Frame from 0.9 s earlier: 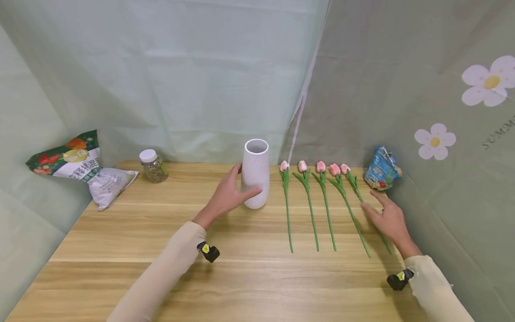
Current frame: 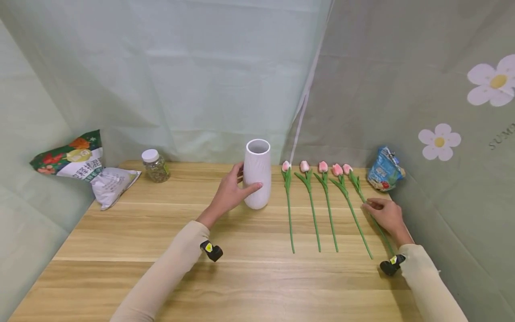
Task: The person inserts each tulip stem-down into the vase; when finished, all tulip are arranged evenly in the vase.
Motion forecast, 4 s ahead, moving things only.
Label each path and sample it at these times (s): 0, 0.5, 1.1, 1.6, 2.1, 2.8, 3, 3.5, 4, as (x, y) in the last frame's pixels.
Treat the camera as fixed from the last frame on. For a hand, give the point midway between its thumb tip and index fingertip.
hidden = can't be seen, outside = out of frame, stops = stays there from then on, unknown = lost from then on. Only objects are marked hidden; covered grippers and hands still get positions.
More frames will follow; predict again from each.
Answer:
pale pink tulip: (361, 196) (360, 196) (364, 193) (372, 184) (369, 171) (359, 146) (357, 140) (354, 128) (359, 107)
right hand: (358, 202) (357, 203) (361, 202) (368, 193) (363, 178) (346, 159) (341, 153) (334, 139) (334, 118)

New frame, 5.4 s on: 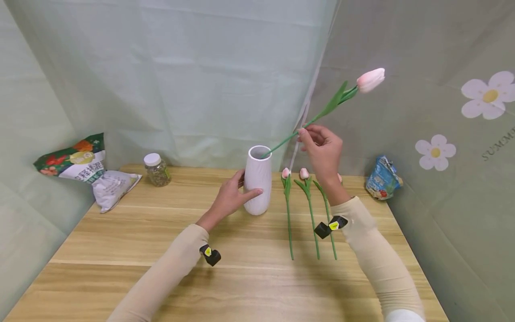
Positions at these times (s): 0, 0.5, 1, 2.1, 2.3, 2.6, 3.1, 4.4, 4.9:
pale pink tulip: (319, 116) (298, 128) (285, 137) (268, 150) stops
pink tulip: (340, 179) (340, 179) (340, 179) (340, 179) (340, 179) (340, 179) (340, 179) (340, 179) (345, 205)
right hand: (293, 129) (274, 142) (267, 149) (263, 152) (267, 155) (286, 160) (317, 175) (344, 208) (342, 210)

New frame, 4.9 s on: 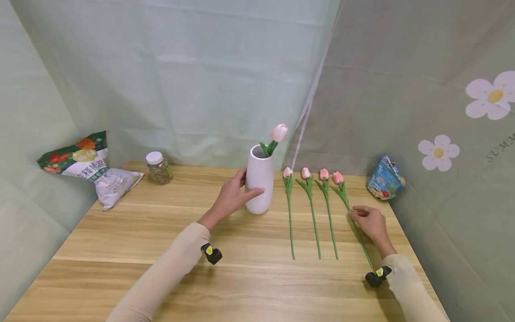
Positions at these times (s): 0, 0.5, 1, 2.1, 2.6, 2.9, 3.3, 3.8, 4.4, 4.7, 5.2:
pink tulip: (348, 205) (349, 206) (350, 207) (355, 175) (363, 159) (361, 150) (359, 139) (355, 122) (352, 104) (351, 97) (343, 94)
right hand: (343, 210) (344, 211) (344, 213) (350, 186) (352, 169) (349, 161) (343, 149) (334, 134) (328, 115) (327, 106) (319, 102)

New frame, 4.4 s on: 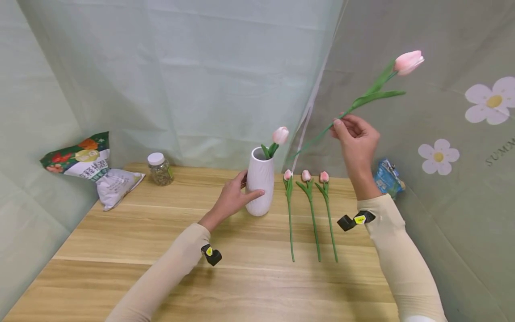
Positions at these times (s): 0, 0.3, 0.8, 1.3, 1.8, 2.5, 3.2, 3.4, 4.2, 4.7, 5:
pink tulip: (352, 107) (351, 101) (344, 98) (319, 112) (299, 125) (290, 130) (261, 143) stops
right hand: (329, 118) (328, 109) (319, 105) (298, 121) (279, 135) (270, 146) (274, 146) (284, 150) (317, 185) (324, 200) (322, 204)

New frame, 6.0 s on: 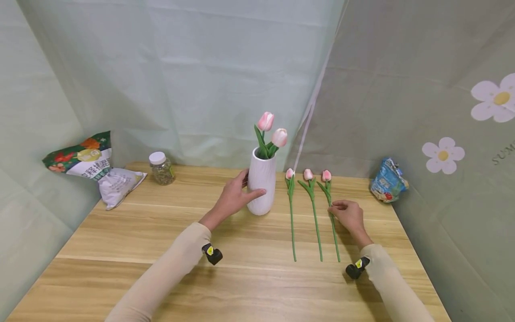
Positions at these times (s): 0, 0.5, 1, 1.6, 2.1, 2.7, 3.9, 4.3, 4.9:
pink tulip: (331, 205) (332, 204) (334, 202) (339, 185) (344, 169) (341, 144) (357, 97) (352, 94) (345, 97)
right hand: (323, 206) (325, 206) (327, 205) (333, 192) (334, 175) (328, 152) (334, 107) (328, 105) (320, 109)

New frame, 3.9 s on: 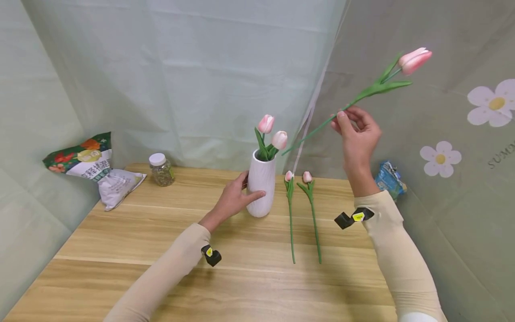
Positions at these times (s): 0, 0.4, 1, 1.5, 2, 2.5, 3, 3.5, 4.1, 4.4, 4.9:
pink tulip: (356, 100) (351, 98) (344, 100) (311, 121) (292, 133) (284, 141) (282, 137) stops
right hand: (333, 110) (328, 108) (320, 112) (291, 133) (273, 146) (268, 154) (269, 153) (286, 162) (303, 189) (306, 199) (307, 207)

